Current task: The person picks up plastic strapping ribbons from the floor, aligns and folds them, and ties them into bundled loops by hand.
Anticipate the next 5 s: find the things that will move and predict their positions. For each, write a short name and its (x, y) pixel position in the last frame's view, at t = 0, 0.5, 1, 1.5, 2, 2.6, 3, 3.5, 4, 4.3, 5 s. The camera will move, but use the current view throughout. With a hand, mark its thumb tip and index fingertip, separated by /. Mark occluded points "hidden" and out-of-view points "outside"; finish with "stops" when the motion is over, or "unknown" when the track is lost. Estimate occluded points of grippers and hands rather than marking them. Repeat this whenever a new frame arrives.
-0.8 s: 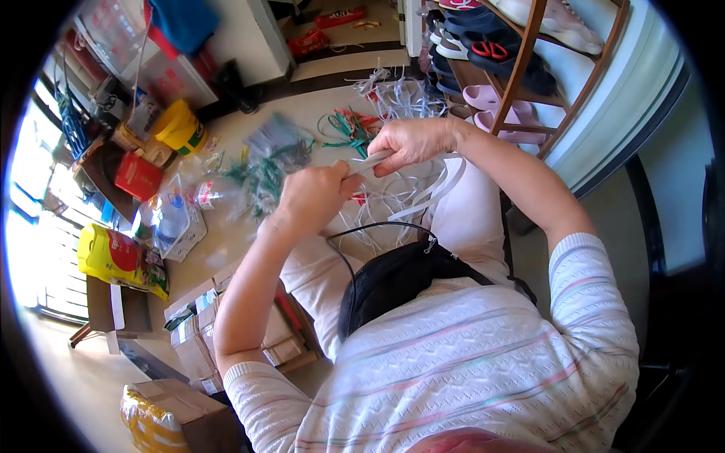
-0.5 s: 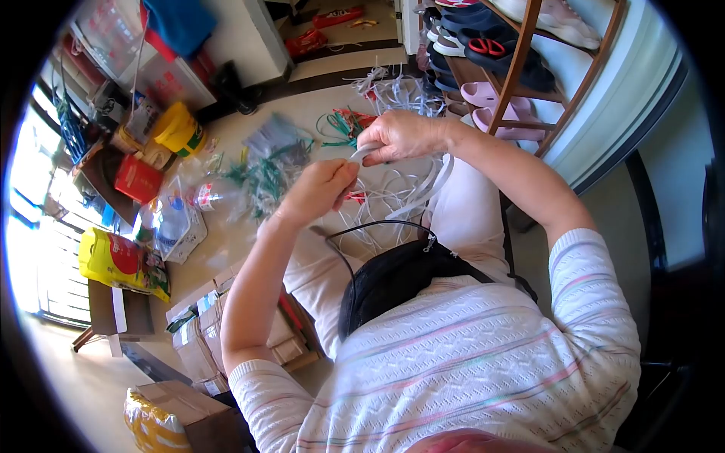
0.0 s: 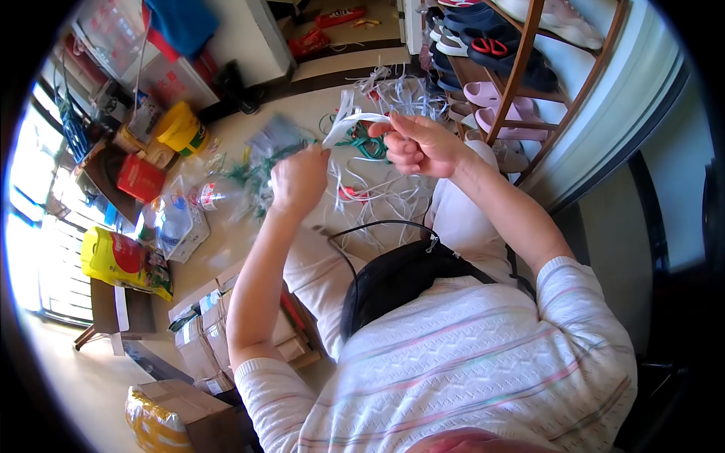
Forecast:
white plastic strapping bundle: (338, 130) (389, 207) (325, 139) (354, 146) (381, 194) (387, 171) (366, 147) (325, 122) (335, 107) (339, 112) (351, 121)
left hand: (326, 155)/(314, 163) (367, 219)/(351, 235) (320, 149)/(317, 173) (339, 174)/(335, 173) (364, 203)/(349, 212) (369, 186)/(358, 193) (347, 165)/(355, 189) (325, 130)/(334, 143) (334, 127)/(339, 138) (337, 131)/(348, 137) (346, 136)/(353, 147)
right hand: (395, 113)/(372, 135) (389, 182)/(406, 187) (379, 171)/(386, 189) (377, 129)/(386, 142) (398, 136)/(409, 142) (390, 125)/(398, 132) (397, 176)/(404, 179) (386, 183)/(387, 186) (408, 181)/(421, 193) (415, 192)/(425, 205) (408, 188)/(409, 187)

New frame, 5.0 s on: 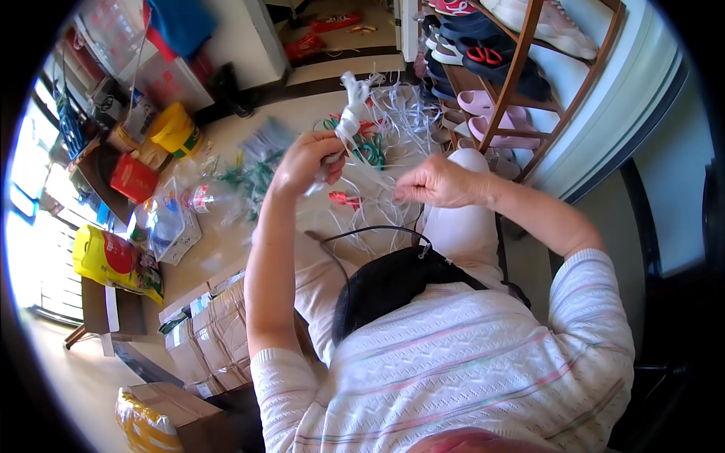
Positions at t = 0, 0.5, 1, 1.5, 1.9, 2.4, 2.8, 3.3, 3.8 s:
white plastic strapping bundle: (347, 127) (399, 192) (366, 141) (411, 179) (373, 136) (373, 133) (367, 130) (355, 145) (371, 172)
left hand: (341, 142)/(348, 153) (383, 205)/(377, 211) (343, 152)/(359, 173) (396, 194)/(392, 205) (359, 149)/(375, 162) (377, 154)/(388, 149) (381, 143)/(372, 132) (364, 146)/(371, 142) (346, 150)/(371, 150)
right hand: (401, 194)/(403, 193) (402, 165)/(412, 155) (405, 182)/(410, 199) (405, 163)/(407, 155) (390, 162)/(382, 164) (395, 156)/(378, 144) (379, 153)/(377, 146) (395, 176)/(391, 159) (398, 168)/(387, 166)

